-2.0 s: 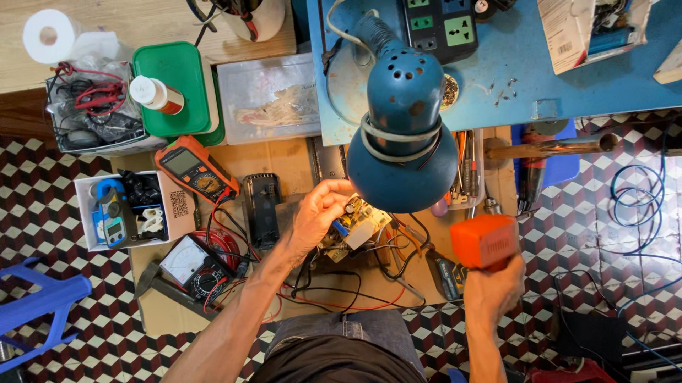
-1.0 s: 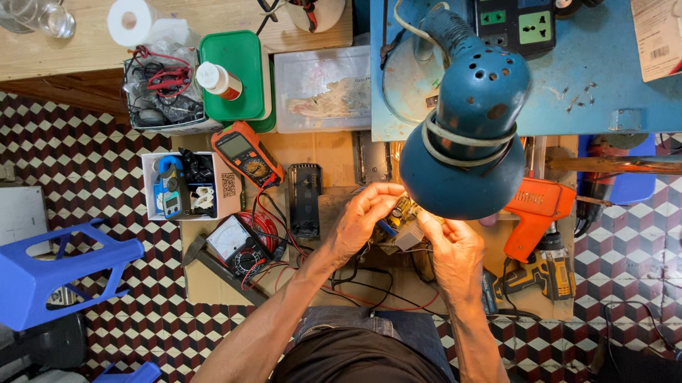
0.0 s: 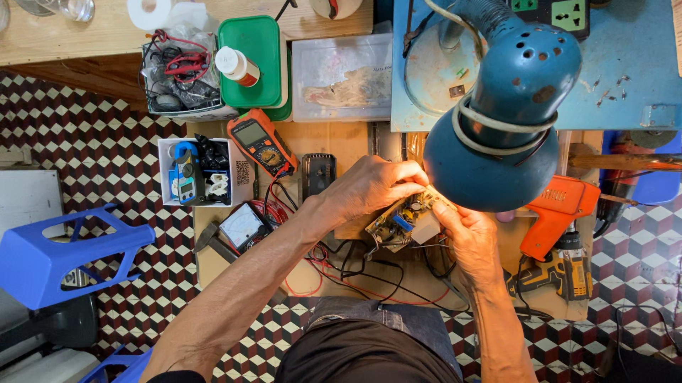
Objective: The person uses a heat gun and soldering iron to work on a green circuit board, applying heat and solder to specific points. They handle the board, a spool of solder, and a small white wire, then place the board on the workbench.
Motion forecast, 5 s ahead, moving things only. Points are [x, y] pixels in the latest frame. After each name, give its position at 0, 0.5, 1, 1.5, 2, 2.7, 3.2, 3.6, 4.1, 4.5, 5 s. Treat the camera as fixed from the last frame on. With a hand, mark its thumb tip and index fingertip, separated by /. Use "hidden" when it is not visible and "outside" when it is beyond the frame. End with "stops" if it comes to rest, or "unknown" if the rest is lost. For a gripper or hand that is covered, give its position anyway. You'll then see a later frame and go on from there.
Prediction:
circuit board: [407, 220] [403, 220] [384, 220] [387, 220] [409, 223] [409, 221] [406, 218] [406, 218] [409, 217] [412, 219] [413, 221]
short white wire: hidden hidden hidden [450, 265] [428, 254] [498, 231] [486, 231] [467, 234] [446, 244] [445, 251] [441, 246]
left hand: [422, 190]/[423, 181] [417, 183]/[421, 173] [390, 209]/[395, 192] [396, 209]/[399, 191] [418, 208]/[419, 188] [421, 211]/[426, 197] [421, 210]/[424, 196] [420, 208]/[423, 194] [419, 213]/[425, 196] [419, 216]/[428, 194] [426, 223]/[428, 202]
right hand: [438, 205]/[429, 196] [438, 205]/[428, 192] [455, 247]/[454, 235] [463, 252]/[458, 257] [440, 250]/[434, 253] [454, 207]/[463, 202] [446, 207]/[455, 202] [439, 207]/[445, 204] [429, 217]/[440, 218] [430, 220]/[437, 215] [432, 222]/[441, 217]

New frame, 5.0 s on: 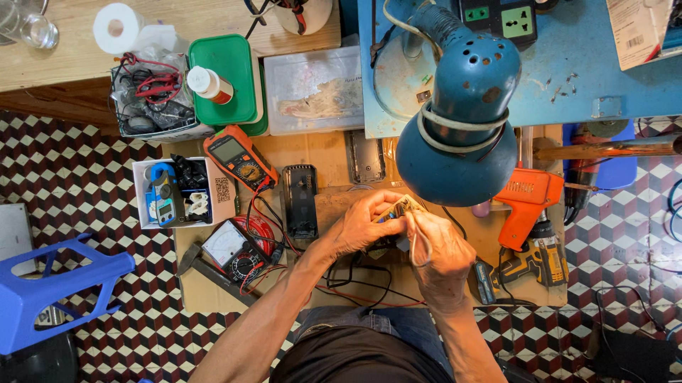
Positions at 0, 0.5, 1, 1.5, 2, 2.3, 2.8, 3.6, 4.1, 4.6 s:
circuit board: [392, 221] [395, 227] [360, 227] [356, 227] [367, 224] [397, 218] stops
short white wire: [419, 242] [490, 264] [460, 237] [452, 235] [494, 245] [465, 251] [449, 241] [443, 243] [439, 246] [437, 249]
left hand: [404, 222]/[405, 202] [399, 214]/[400, 198] [359, 188]/[388, 197] [348, 192]/[381, 199] [356, 189]/[382, 185] [390, 199]/[393, 176] [385, 189]/[394, 181] [387, 192]/[389, 182] stops
right hand: [409, 219]/[416, 214] [454, 223]/[461, 217] [418, 216]/[420, 204] [406, 212]/[407, 203] [449, 222]/[446, 213] [445, 220]/[435, 210] [426, 206]/[425, 197] [421, 208]/[421, 196] [417, 210]/[423, 197] [415, 212]/[422, 203]

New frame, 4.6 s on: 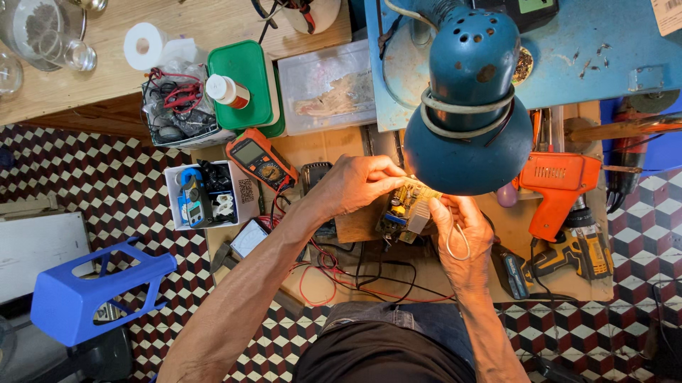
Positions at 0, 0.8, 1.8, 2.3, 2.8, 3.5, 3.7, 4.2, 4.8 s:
circuit board: [409, 211] [406, 213] [401, 210] [401, 209] [410, 229] [405, 248] stops
short white wire: [457, 240] [448, 246] [448, 234] [458, 217] [469, 238] [447, 243] stops
left hand: [400, 183]/[400, 177] [388, 187]/[393, 180] [388, 183]/[390, 171] [389, 178]/[392, 167] [399, 195]/[407, 188] [389, 215]/[394, 209] stops
right hand: [432, 203]/[439, 194] [427, 206]/[435, 197] [426, 198]/[429, 188] [430, 190]/[426, 197] [439, 213]/[426, 205] [427, 226]/[422, 221] stops

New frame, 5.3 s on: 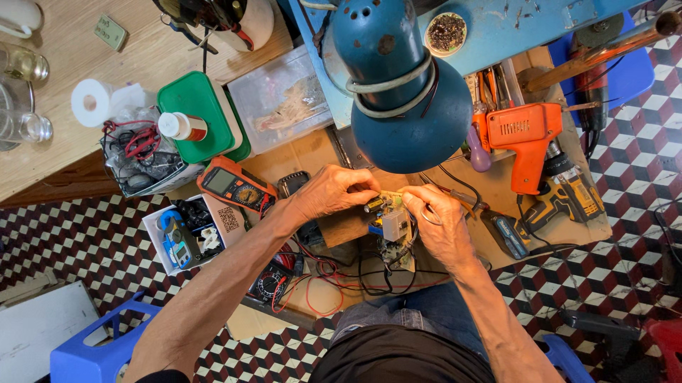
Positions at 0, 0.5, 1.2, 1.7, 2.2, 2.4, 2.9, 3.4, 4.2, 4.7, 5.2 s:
circuit board: [393, 224] [392, 222] [396, 214] [400, 218] [400, 218] [402, 218] [400, 214] [395, 207] [389, 197] [398, 194] [381, 197]
short white wire: [429, 215] [437, 219] [460, 227] [468, 231] [468, 230] [474, 227] [473, 220] [473, 215] [463, 217] [458, 210] [477, 191]
left hand: [373, 195]/[375, 187] [370, 189]/[374, 189] [376, 198]/[377, 191] [380, 203]/[381, 197] [381, 203]/[382, 198] [380, 206]/[387, 195] [377, 200]/[384, 189] [373, 193]/[378, 190] [395, 213]/[383, 178] [422, 225]/[369, 158] [389, 225]/[368, 181]
right hand: [407, 198]/[402, 194] [410, 198]/[404, 194] [423, 199]/[412, 193] [429, 203]/[417, 196] [429, 201]/[419, 195] [433, 200]/[421, 194] [431, 199]/[420, 191] [429, 193]/[416, 186] [424, 188]/[413, 180] [435, 183]/[422, 173] [475, 193]/[478, 215]

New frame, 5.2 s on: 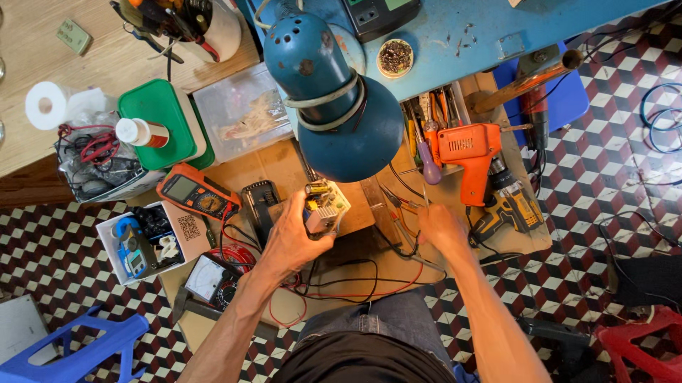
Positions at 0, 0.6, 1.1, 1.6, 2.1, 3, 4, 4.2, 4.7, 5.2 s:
circuit board: [324, 207] [322, 207] [339, 201] [340, 211] [336, 202] [350, 175] [355, 184] stops
short white wire: [424, 204] [415, 214] [408, 223] [408, 223] [408, 223] [408, 223] hidden hidden hidden hidden
orange-handled needle-nose pliers: [401, 204] [387, 190] [420, 226] [384, 220] [379, 181] [432, 173] [431, 181] [429, 179] stops
left hand: [331, 234]/[313, 192] [306, 237]/[318, 179] [319, 216]/[347, 181] [346, 245]/[330, 185] [352, 221]/[346, 213] [309, 174]/[338, 162] [341, 176]/[356, 167] [343, 176]/[357, 165] [348, 178]/[359, 164] [352, 175]/[358, 161]
right hand: [418, 206]/[423, 226] [397, 202]/[399, 190] [434, 226]/[430, 220] [394, 205]/[391, 192] [378, 178]/[378, 180] [435, 186]/[443, 197] [460, 188]/[436, 168] [459, 187]/[435, 169] stops

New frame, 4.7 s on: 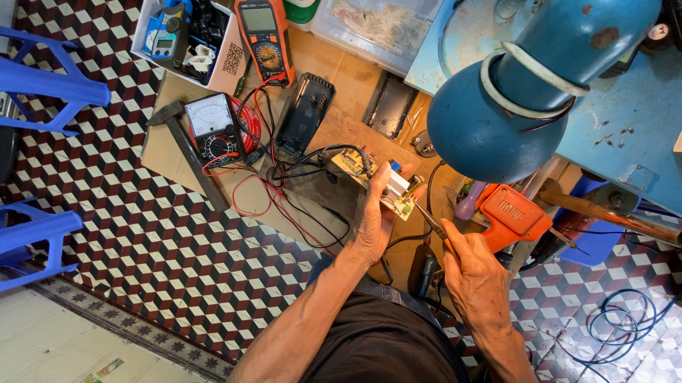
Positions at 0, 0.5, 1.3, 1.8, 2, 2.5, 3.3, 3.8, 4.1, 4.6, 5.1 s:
circuit board: [379, 181] [378, 180] [377, 181] [379, 182] [378, 182] [376, 173] [373, 181] [364, 176] [364, 176] [364, 174] [368, 169]
orange-handled needle-nose pliers: [439, 231] [438, 228] [435, 227] [435, 227] [435, 227] [437, 222] [422, 221] [410, 220] [410, 220] [410, 220] hidden
left hand: [379, 169]/[395, 163] [383, 170]/[397, 160] [386, 172]/[385, 153] [387, 175]/[383, 156] [385, 176]/[382, 157] [379, 167]/[372, 145] [343, 140]/[383, 164] [338, 135]/[377, 162] [338, 135]/[376, 162] [341, 133]/[374, 159] [341, 127]/[375, 154]
right hand: [449, 253]/[446, 221] [449, 249]/[446, 218] [439, 244]/[441, 219] [443, 244]/[440, 218] [446, 246]/[441, 216] [447, 241]/[444, 209] [396, 214]/[405, 191] [381, 209]/[393, 189] [379, 211]/[390, 193] [379, 209]/[385, 194] [386, 203]/[392, 188]

